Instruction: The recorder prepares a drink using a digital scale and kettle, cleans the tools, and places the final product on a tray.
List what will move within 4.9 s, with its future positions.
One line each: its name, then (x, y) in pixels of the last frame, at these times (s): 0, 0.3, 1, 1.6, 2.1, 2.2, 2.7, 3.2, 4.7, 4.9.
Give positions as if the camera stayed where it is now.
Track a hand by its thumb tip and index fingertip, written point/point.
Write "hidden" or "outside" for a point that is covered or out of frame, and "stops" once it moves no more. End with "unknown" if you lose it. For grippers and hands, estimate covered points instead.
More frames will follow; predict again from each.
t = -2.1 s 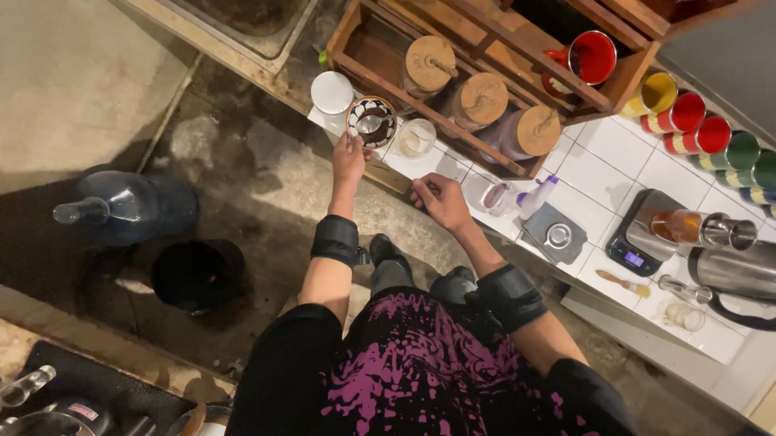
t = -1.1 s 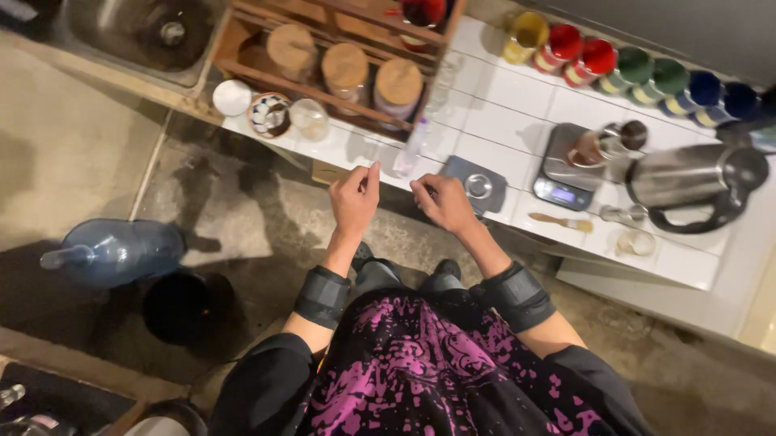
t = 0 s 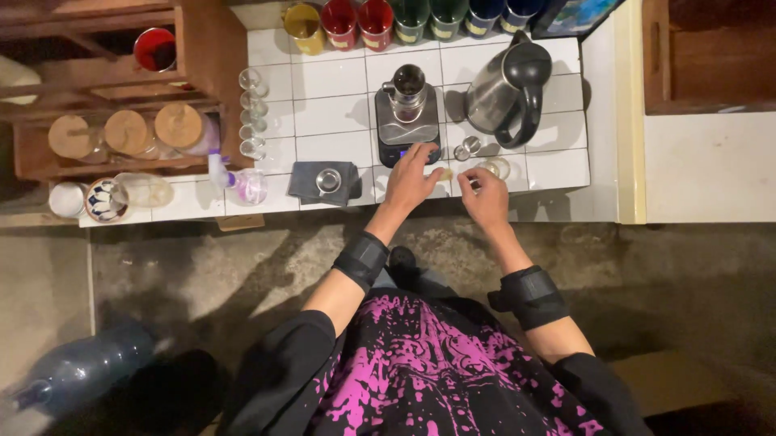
steel jigger: (467, 149) (467, 149) (449, 152) (311, 132) (296, 122) (297, 124) (290, 119) stops
small glass pitcher: (492, 170) (489, 174) (482, 171) (352, 142) (326, 120) (324, 119) (314, 110) (309, 118) stops
steel electric kettle: (509, 91) (509, 91) (509, 91) (509, 91) (509, 91) (509, 91) (509, 91) (509, 91) (496, 101) (485, 97)
left hand: (442, 169)/(435, 145) (465, 169)/(467, 136) (453, 162)/(450, 138) (320, 140)/(303, 117) (304, 132)/(287, 109) (304, 135)/(287, 112) (298, 125)/(268, 100) (355, 101)/(348, 105) (351, 97)/(345, 104) (348, 98)/(342, 102)
right hand: (460, 177)/(464, 174) (484, 183)/(508, 163) (475, 181)/(491, 155) (357, 160)/(360, 128) (336, 140)/(332, 110) (334, 138)/(332, 108) (330, 132)/(334, 105) (405, 114)/(409, 106) (549, 85)/(542, 96) (528, 73)/(527, 86)

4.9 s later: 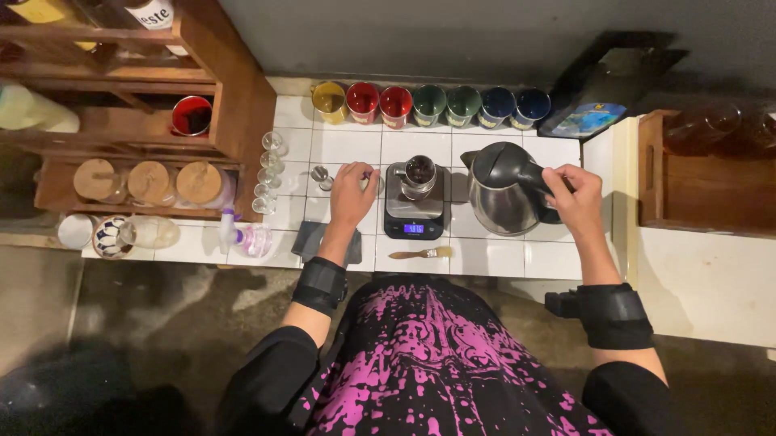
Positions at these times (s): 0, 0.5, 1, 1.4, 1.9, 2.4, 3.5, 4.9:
steel electric kettle: (506, 185) (489, 176) (482, 179) stops
left hand: (377, 172)/(371, 174) (390, 182)/(386, 166) (390, 182)/(390, 173) (394, 182)/(393, 175) stops
right hand: (547, 171)/(545, 181) (501, 168)/(510, 152) (481, 167)/(492, 149) (475, 166)/(488, 148) (472, 165)/(486, 146) (465, 165)/(478, 147) (474, 170)/(488, 151) (468, 166)/(480, 148)

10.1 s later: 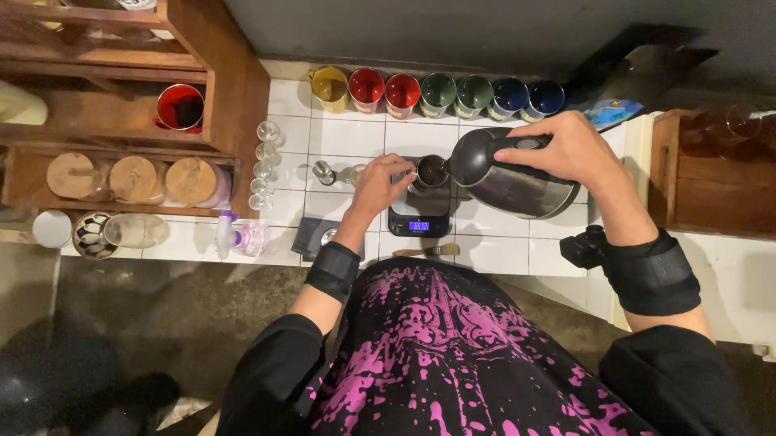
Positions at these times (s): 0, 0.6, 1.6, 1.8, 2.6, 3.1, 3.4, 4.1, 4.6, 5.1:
steel electric kettle: (510, 173) (515, 181) (510, 180) (510, 182) (540, 180) (537, 172) (537, 172) (539, 183) stops
round steel filter lid: (329, 237) (329, 237) (329, 237) (329, 237) (329, 237) (329, 237) (329, 237) (351, 231) (432, 179) (461, 174)
left hand: (413, 177)/(412, 168) (414, 177)/(412, 168) (414, 182)/(413, 164) (414, 182)/(407, 157) (422, 214)/(412, 192) (396, 220)/(385, 202) (366, 227)/(354, 211) (359, 232)/(350, 234) (452, 191)/(429, 175) (477, 196)/(460, 171)
right hand: (503, 158)/(516, 134) (506, 166)/(517, 144) (522, 165)/(530, 152) (532, 181)/(545, 161) (564, 188)/(581, 198) (553, 192)/(573, 203) (554, 189)/(573, 193) (482, 180)/(485, 178) (454, 204)/(477, 162) (449, 208)/(472, 163)

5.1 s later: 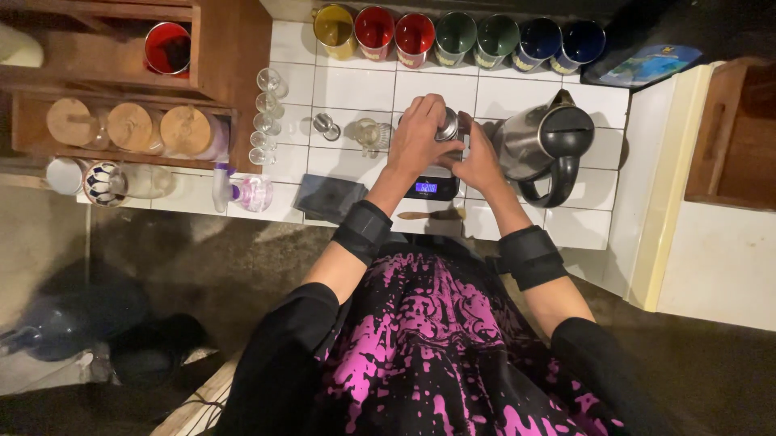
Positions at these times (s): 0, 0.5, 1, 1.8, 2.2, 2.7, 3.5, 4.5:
round steel filter lid: (444, 124) (437, 123) (425, 109) stops
folded gray cloth: (330, 197) (330, 197) (330, 197) (313, 193) (312, 198) (320, 202) (440, 229) (477, 246)
clear and purple spray bottle: (242, 190) (242, 190) (242, 190) (242, 190) (242, 190) (230, 187) (382, 193) (486, 183)
left hand: (461, 150)/(442, 120) (445, 148)/(428, 94) (384, 124)/(384, 125) (305, 202)/(284, 186) (305, 203)/(293, 192) (241, 192)/(210, 182) (397, 197)/(380, 176) (492, 205)/(473, 169)
right hand: (434, 162)/(463, 111) (436, 165)/(466, 112) (456, 153)/(463, 145) (348, 200)/(352, 185) (330, 202)/(333, 191) (346, 211)/(348, 204) (462, 237)/(458, 224) (494, 259)/(492, 246)

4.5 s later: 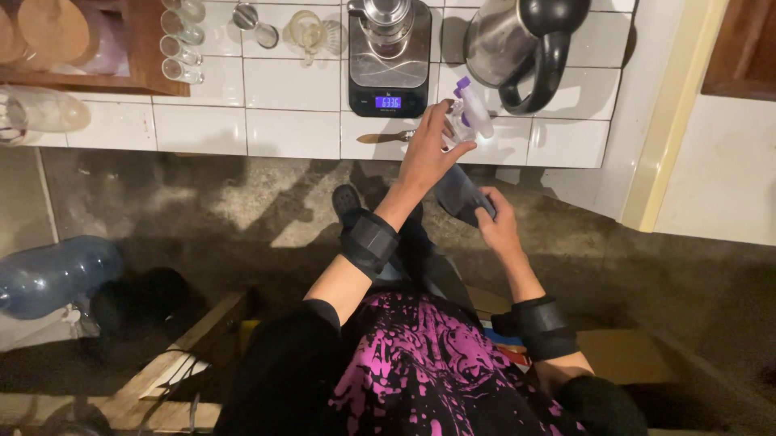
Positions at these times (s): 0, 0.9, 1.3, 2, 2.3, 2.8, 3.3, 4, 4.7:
folded gray cloth: (461, 195) (170, 184) (94, 144) (204, 163) (169, 116) (265, 169) (226, 98) (250, 179) (230, 183)
clear and purple spray bottle: (466, 117) (441, 133) stops
small wooden brush: (388, 137) (388, 137) (388, 137) (388, 137) (402, 150) (404, 141) (410, 141) (403, 137) (376, 135)
left hand: (474, 145)/(450, 101) (232, 184)/(234, 179) (202, 153)/(162, 138) (273, 184)/(274, 159) (265, 155)/(241, 112) (314, 196)/(323, 170) (303, 146)/(291, 105) (312, 192)/(317, 178) (258, 146)/(265, 161)
right hand: (480, 209)/(478, 195) (307, 175)/(308, 163) (313, 174)/(314, 174) (359, 161)/(364, 157) (366, 165)/(376, 157) (381, 155)/(380, 153) (376, 160)/(382, 155) (369, 163)/(373, 154) (323, 181)/(326, 168)

